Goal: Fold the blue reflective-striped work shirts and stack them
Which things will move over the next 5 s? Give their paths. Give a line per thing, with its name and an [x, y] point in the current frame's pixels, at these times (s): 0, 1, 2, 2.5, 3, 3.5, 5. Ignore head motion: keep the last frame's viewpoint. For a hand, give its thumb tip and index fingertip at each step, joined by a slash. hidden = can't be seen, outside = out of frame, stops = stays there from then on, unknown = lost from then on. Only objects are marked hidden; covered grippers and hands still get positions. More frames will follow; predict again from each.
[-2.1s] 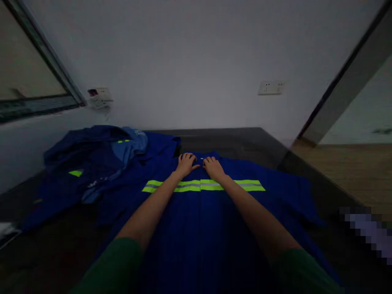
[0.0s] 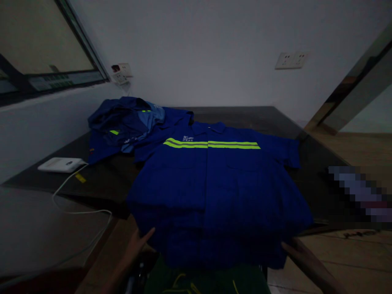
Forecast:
blue short-sleeved work shirt with reflective stripes: [211, 188] [214, 185] [214, 185] [214, 185] [214, 185] [214, 185] [215, 178]
left hand: [153, 225]/[150, 221] [143, 202]/[143, 202] [154, 132]/[153, 132] [148, 134]/[149, 132] [159, 149]/[162, 145] [163, 148]/[166, 142] [206, 153]/[208, 146]
right hand: [278, 239]/[271, 231] [280, 225]/[274, 228] [247, 149]/[250, 141] [247, 149]/[250, 141] [245, 147]/[246, 140] [239, 149]/[239, 142] [219, 140]/[218, 142]

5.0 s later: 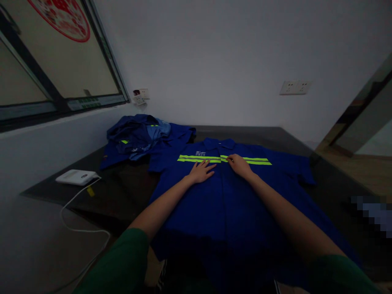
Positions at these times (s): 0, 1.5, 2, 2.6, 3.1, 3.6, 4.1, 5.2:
blue short-sleeved work shirt with reflective stripes: [224, 200] [229, 196] [226, 202] [237, 203] [236, 204] [235, 206] [231, 206] [228, 212]
right hand: [228, 160]/[227, 161] [160, 164]/[158, 167] [205, 146]/[206, 141] [223, 164]/[224, 161] [224, 165]/[224, 161] [227, 164]/[227, 160] [204, 170]/[200, 163] [175, 185]/[183, 185]

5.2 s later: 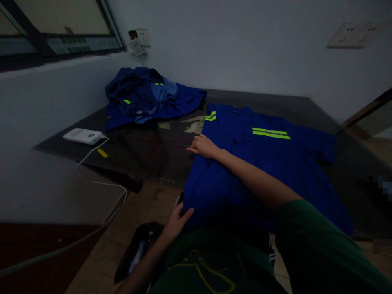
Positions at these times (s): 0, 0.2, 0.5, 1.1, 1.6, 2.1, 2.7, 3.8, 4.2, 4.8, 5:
blue short-sleeved work shirt with reflective stripes: [239, 180] [238, 180] [236, 180] [238, 181] [234, 173] [234, 173] [232, 159] [227, 173] stops
left hand: [194, 208]/[196, 204] [194, 221]/[195, 220] [192, 226]/[192, 232] [194, 215]/[193, 207] [177, 188]/[181, 188] [218, 129]/[218, 123] [215, 102]/[214, 105] [225, 119]/[221, 112] [219, 131]/[226, 129] [227, 137]/[229, 137] [227, 136]/[229, 137]
right hand: [186, 150]/[193, 151] [187, 149]/[194, 150] [185, 144]/[194, 146] [203, 158]/[201, 150] [229, 151]/[224, 140] [243, 141]/[237, 140] [243, 142]/[237, 141] [241, 143]/[237, 139] [236, 142]/[234, 137] [232, 142]/[230, 142] [234, 143]/[231, 140]

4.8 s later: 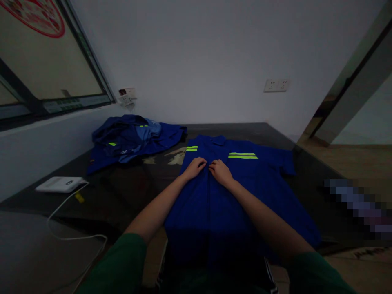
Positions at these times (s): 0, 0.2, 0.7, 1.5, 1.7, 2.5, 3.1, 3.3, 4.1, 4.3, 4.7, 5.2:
left hand: [205, 165]/[207, 165] [205, 164]/[207, 164] [206, 165]/[206, 164] [206, 170]/[208, 164] [206, 168]/[209, 165] [205, 166]/[204, 164] [197, 164]/[201, 160] [198, 164]/[200, 159] [205, 168]/[207, 165] [206, 169]/[208, 165] [210, 171]/[212, 167] [212, 173]/[216, 166]
right hand: [210, 170]/[208, 170] [212, 170]/[209, 168] [214, 168]/[209, 168] [215, 171]/[213, 168] [219, 172]/[216, 170] [214, 164]/[213, 165] [199, 161]/[204, 161] [199, 162]/[205, 163] [213, 171]/[212, 168] [215, 177]/[212, 170] [216, 184]/[212, 175] [243, 201]/[239, 186]

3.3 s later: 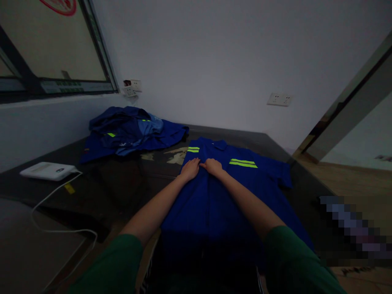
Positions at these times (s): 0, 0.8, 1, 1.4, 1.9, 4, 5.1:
blue short-sleeved work shirt with reflective stripes: [211, 203] [215, 207] [215, 207] [215, 207] [215, 207] [234, 202] [211, 201]
left hand: [198, 165]/[200, 161] [205, 171]/[208, 168] [206, 172]/[209, 168] [211, 174]/[213, 171] [212, 176]/[217, 170] [234, 137]/[234, 131] [203, 161]/[207, 155]
right hand: [200, 164]/[206, 165] [214, 174]/[212, 171] [215, 181]/[212, 174] [216, 188]/[212, 179] [242, 208]/[239, 192] [259, 266]/[247, 256] [227, 277]/[216, 265]

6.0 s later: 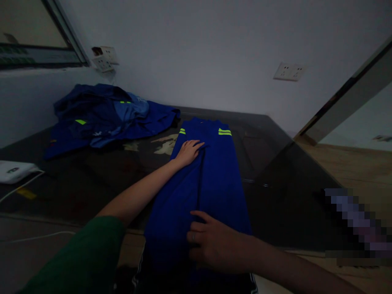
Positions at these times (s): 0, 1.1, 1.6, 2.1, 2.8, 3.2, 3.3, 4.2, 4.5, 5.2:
blue short-sleeved work shirt with reflective stripes: [199, 192] [204, 178] [206, 180] [207, 180] [202, 179] [203, 181] [202, 182] [202, 185] stops
left hand: [198, 151]/[205, 143] [198, 151]/[207, 145] [197, 151]/[207, 144] [197, 151]/[205, 145] [196, 148]/[203, 143] [198, 149]/[202, 148] [199, 150]/[203, 151] [202, 154]/[203, 154] [202, 154]/[202, 155] [193, 276]/[192, 277]
right hand: [195, 269]/[195, 263] [225, 123]/[224, 122] [223, 121]/[226, 126] [227, 123]/[227, 124] [213, 149]/[210, 152] [213, 146]/[209, 148] [213, 146]/[210, 148] [207, 148]/[207, 148] stops

